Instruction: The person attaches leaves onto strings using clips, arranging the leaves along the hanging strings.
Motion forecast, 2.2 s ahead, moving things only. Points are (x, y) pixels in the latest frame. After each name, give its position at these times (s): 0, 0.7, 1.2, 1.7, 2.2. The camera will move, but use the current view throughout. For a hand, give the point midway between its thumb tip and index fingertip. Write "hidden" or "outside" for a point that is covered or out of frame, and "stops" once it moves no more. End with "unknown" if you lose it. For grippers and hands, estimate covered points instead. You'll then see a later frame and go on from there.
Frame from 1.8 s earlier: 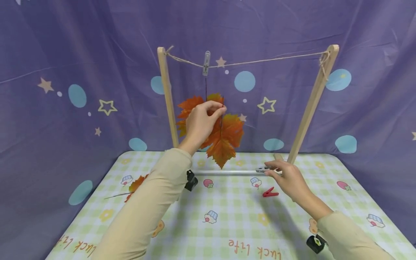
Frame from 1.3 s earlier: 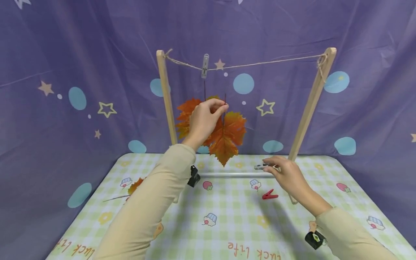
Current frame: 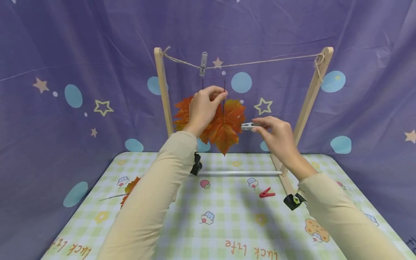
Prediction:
gray clothespin: (248, 126) (234, 95) (234, 78) (233, 65) (232, 61)
right hand: (247, 125) (234, 93) (233, 75) (232, 62) (230, 59)

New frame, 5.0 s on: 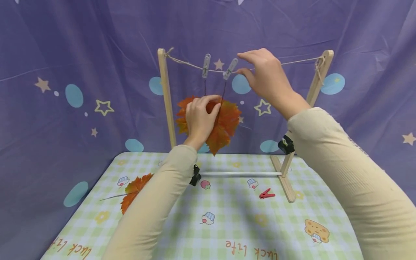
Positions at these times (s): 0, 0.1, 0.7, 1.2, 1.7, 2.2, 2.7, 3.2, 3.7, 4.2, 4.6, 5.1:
orange maple leaf: (222, 126) (222, 124) (232, 123) stops
orange maple leaf: (135, 191) (135, 191) (135, 191) (135, 191) (135, 191) (135, 191) (135, 191) (135, 191) (135, 191) (135, 191) (135, 191) (149, 190)
left hand: (216, 100) (215, 101) (212, 110) (203, 114) (195, 129) (180, 149) (160, 162) (148, 171) (133, 179) (119, 188) (115, 192) (117, 191)
right hand: (233, 63) (235, 65) (246, 78) (251, 90) (259, 108) (263, 132) (272, 155) (274, 168) (273, 174) (270, 178) (268, 180) (268, 181)

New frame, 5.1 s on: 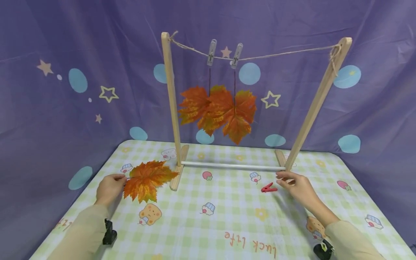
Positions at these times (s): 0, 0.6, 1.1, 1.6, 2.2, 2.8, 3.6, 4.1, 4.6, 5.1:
orange maple leaf: (147, 180) (149, 178) (142, 181) (138, 186) (132, 195) (131, 194) (130, 190) (133, 186) (140, 184) (151, 185)
red clothespin: (268, 188) (268, 188) (268, 188) (268, 188) (268, 188) (268, 188) (268, 187) (267, 187) (268, 182) (272, 178)
left hand: (120, 178) (120, 179) (116, 178) (116, 178) (115, 181) (118, 172) (119, 163) (124, 158) (135, 154) (150, 152)
right hand: (271, 177) (272, 177) (273, 180) (271, 181) (272, 180) (271, 182) (263, 186) (263, 188) (264, 183) (267, 179)

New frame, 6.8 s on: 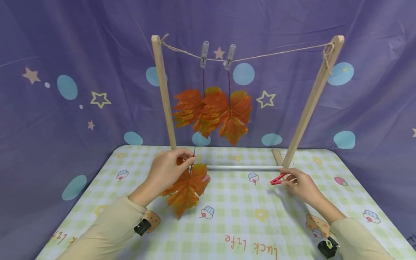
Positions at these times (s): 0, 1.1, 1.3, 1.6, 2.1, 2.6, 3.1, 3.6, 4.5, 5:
orange maple leaf: (187, 187) (219, 168) (224, 165) (230, 163) (243, 154) (248, 144) (253, 138) (256, 132) (259, 127) (259, 128)
red clothespin: (278, 180) (271, 174) (270, 172) (269, 173) (271, 174) (276, 169) (280, 160) (284, 147) (283, 104) (284, 82)
left hand: (191, 159) (223, 141) (226, 139) (234, 137) (245, 126) (254, 116) (258, 108) (261, 103) (265, 95) (262, 94)
right hand: (276, 176) (269, 172) (268, 170) (267, 171) (269, 171) (274, 166) (280, 158) (283, 145) (289, 107) (292, 86)

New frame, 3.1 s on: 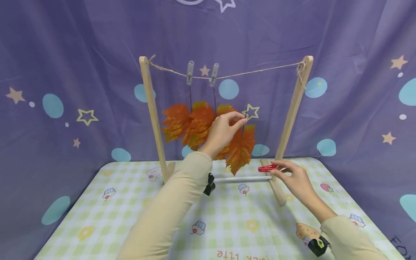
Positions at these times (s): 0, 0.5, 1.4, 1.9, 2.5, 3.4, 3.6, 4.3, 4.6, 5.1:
orange maple leaf: (239, 148) (242, 142) (244, 138) (245, 138) (243, 137) (245, 135) (245, 134) (243, 137) (242, 135) (239, 134)
red clothespin: (266, 168) (269, 156) (264, 115) (264, 95) (259, 90) (265, 69) (264, 65) (259, 82) stops
left hand: (242, 119) (245, 115) (248, 107) (246, 106) (245, 107) (246, 104) (247, 103) (247, 108) stops
right hand: (266, 166) (268, 154) (269, 118) (271, 99) (256, 86) (265, 64) (263, 61) (257, 77) stops

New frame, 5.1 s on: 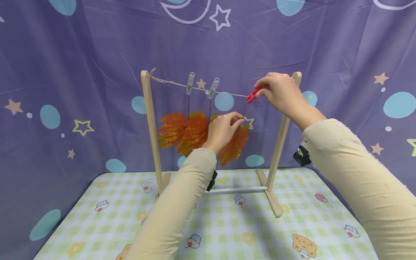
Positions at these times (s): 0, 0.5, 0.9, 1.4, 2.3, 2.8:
orange maple leaf: (235, 144) (232, 140) (233, 140) (231, 136) (244, 139) (244, 139)
red clothespin: (254, 95) (253, 95) (254, 96) (254, 93) (250, 85) (250, 85)
left hand: (240, 120) (239, 116) (239, 117) (237, 115) (234, 120) (226, 134)
right hand: (251, 91) (251, 91) (252, 92) (251, 91) (251, 80) (245, 102)

